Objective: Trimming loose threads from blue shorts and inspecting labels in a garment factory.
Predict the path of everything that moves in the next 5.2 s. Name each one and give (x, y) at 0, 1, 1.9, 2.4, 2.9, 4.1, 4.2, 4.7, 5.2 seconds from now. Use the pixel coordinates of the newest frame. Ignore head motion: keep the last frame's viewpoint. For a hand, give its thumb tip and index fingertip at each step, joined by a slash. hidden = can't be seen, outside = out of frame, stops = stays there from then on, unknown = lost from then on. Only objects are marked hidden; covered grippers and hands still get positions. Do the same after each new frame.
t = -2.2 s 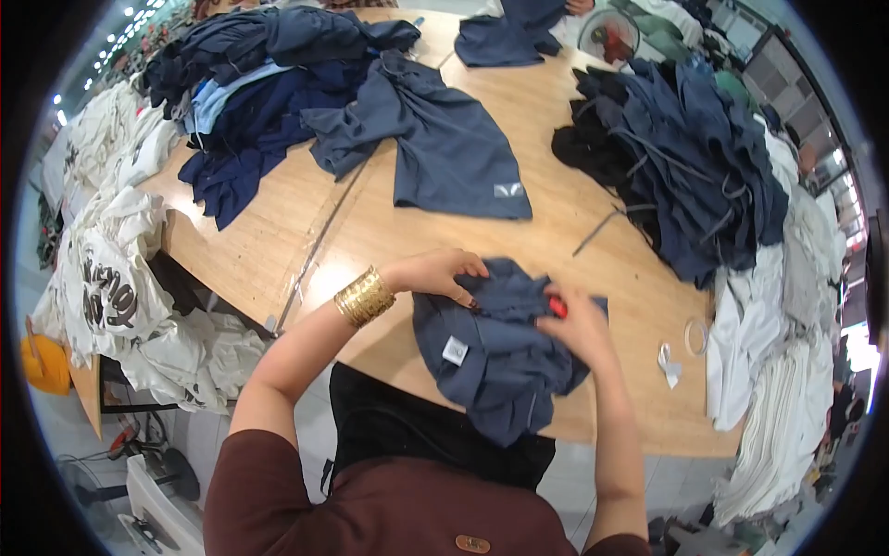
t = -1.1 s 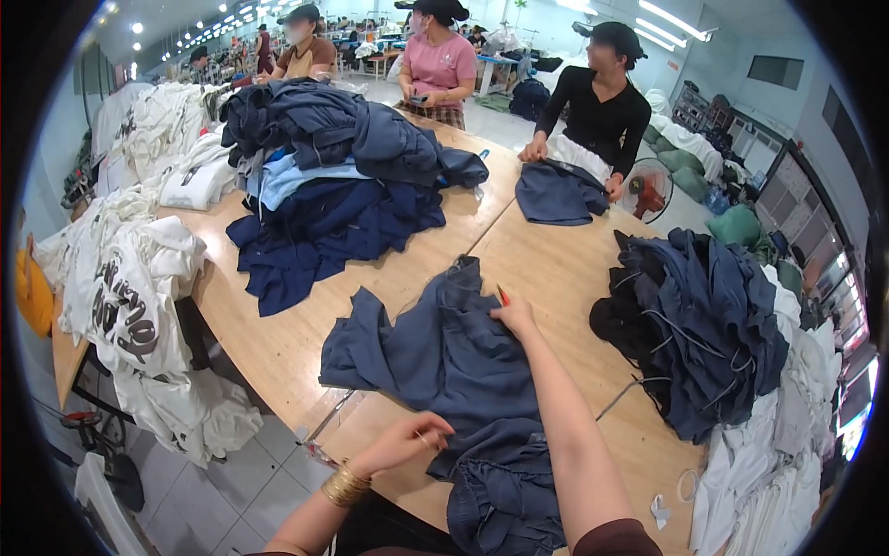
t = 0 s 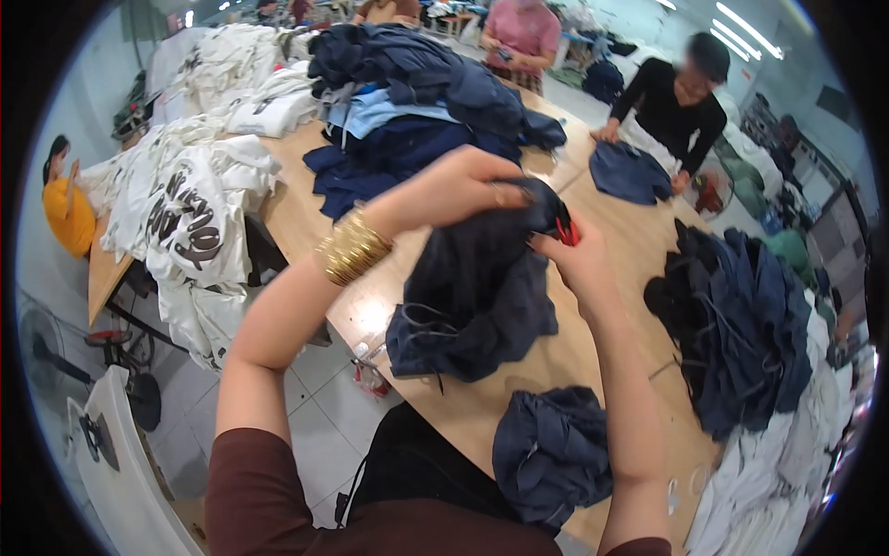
slate blue shorts: (551, 452) (551, 452) (551, 452) (551, 452) (551, 452) (577, 449) (579, 448) (576, 447) (570, 461)
slate blue shorts with drawstring: (472, 292) (473, 286) (493, 304) (502, 297) (506, 285) (485, 236) stops
red thread snips: (567, 231) (616, 253) (622, 242) (641, 206) (653, 183) (662, 412) (655, 414) (635, 447) (647, 465)
left hand: (524, 201)/(521, 201) (404, 176)/(409, 158) (494, 207)/(513, 211) (511, 269)/(521, 258) (533, 261)/(533, 239) (605, 412)/(597, 414) (609, 408)/(602, 415) (593, 401)/(606, 406) (591, 430)/(601, 436)
right hand: (534, 239)/(540, 228) (585, 270)/(593, 274) (583, 284)/(584, 266) (594, 239)/(590, 235) (606, 214)/(606, 216) (637, 408)/(642, 411) (636, 408)/(641, 408) (610, 435)/(620, 439) (629, 445)/(634, 448)

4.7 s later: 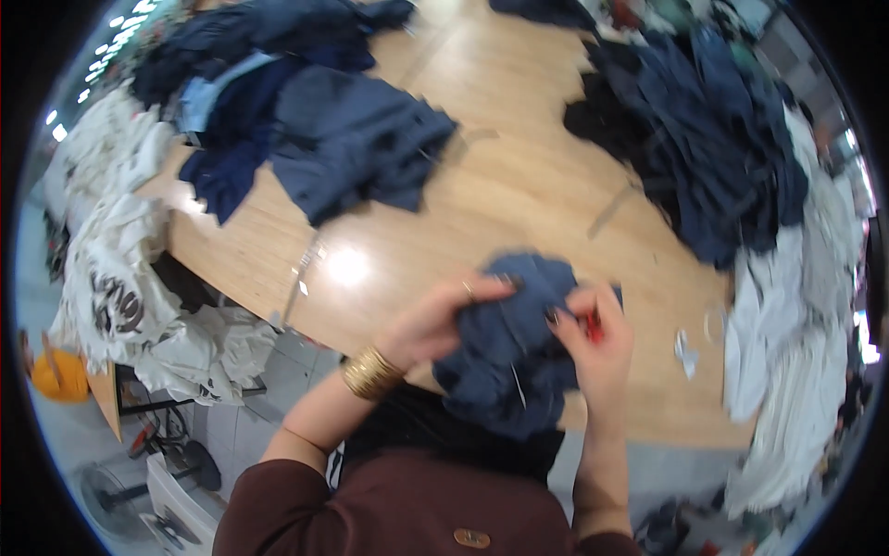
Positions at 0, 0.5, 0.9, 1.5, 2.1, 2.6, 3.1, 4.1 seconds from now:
slate blue shorts: (514, 343) (508, 369) (523, 364) (504, 378) (493, 390) (509, 384) (544, 350) (545, 350)
red thread snips: (592, 325) (619, 346) (627, 351) (599, 356) (584, 352) (591, 354) (591, 365) (589, 374)
left hand: (497, 284)/(523, 284) (522, 318)/(540, 321) (545, 310)/(560, 298) (559, 326)/(574, 286) (548, 327)/(565, 290) (550, 330)/(565, 289) (527, 319)/(513, 235) (540, 329)/(515, 241)
right hand: (551, 317)/(567, 319) (583, 324)/(592, 326) (600, 339)/(608, 338) (584, 339)/(586, 330) (567, 344)/(573, 341) (587, 352)/(587, 341) (565, 363)/(595, 345) (558, 364)/(587, 355)

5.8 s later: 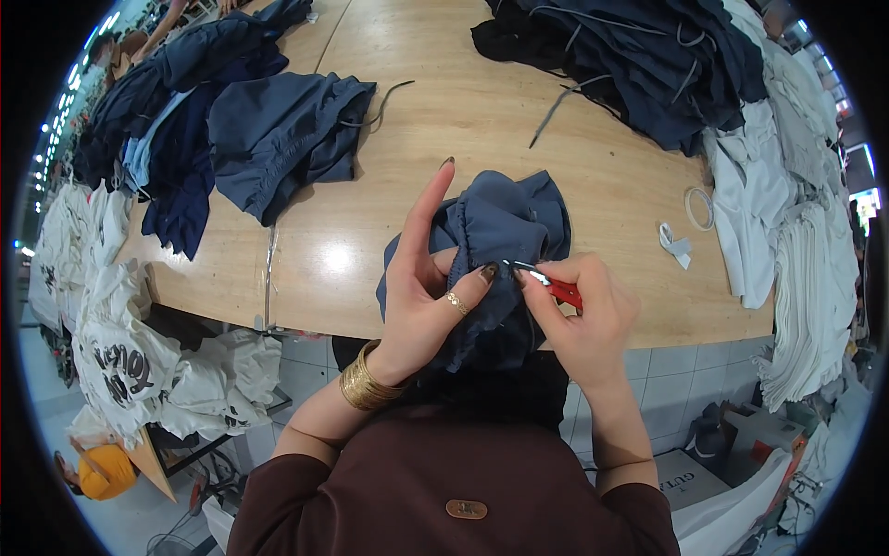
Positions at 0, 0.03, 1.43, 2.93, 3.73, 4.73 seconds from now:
slate blue shorts: (493, 264) (493, 264) (494, 274) (467, 269) stops
red thread snips: (554, 285) (557, 283) (572, 288) (622, 270) (549, 259) (512, 263)
left hand: (486, 269)/(437, 167) (486, 269)/(437, 167) (490, 254)/(458, 137) (442, 219)/(430, 142) (450, 221)/(410, 134) (456, 273)/(449, 200)
right hand: (526, 279)/(550, 273) (527, 279)/(550, 272) (536, 286)/(567, 274) (595, 249)/(596, 254) (523, 258)/(544, 240) (482, 268)/(494, 262)

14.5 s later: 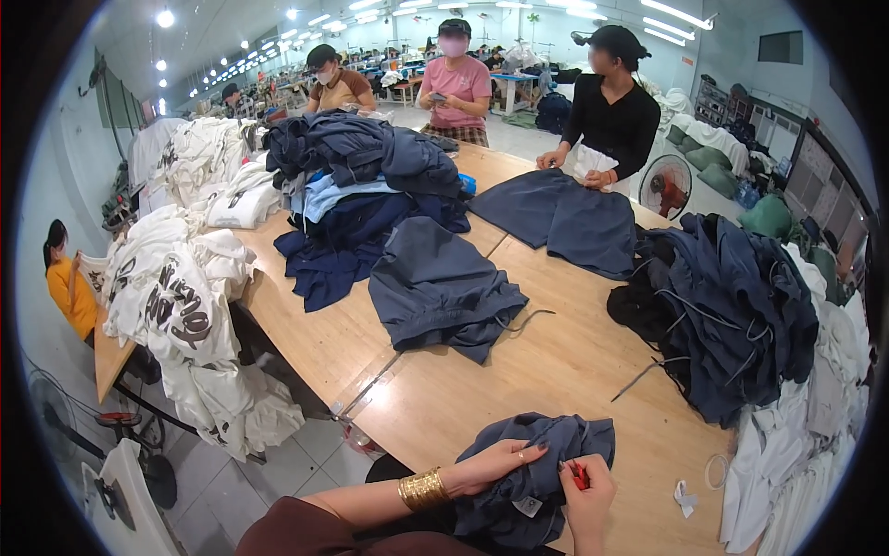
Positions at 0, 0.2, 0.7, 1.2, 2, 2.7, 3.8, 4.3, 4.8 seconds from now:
slate blue shorts: (531, 478) (531, 475) (531, 483) (549, 448) (548, 451) stops
red thread snips: (579, 475) (578, 473) (586, 484) (611, 466) (584, 468) (636, 471) (585, 475) stops
left hand: (542, 448)/(551, 460) (543, 454)/(551, 455) (540, 469)/(549, 469) (547, 415)/(556, 415) (544, 433)/(555, 431) (543, 436)/(555, 436) (535, 438)/(546, 440) stops
right hand: (564, 467)/(571, 469) (563, 468)/(573, 466) (571, 476)/(581, 476) (594, 460)/(607, 444) (566, 467)/(587, 452) (605, 454)/(606, 453) (567, 472)/(585, 461) (568, 467)/(582, 459) (568, 477)/(584, 465)

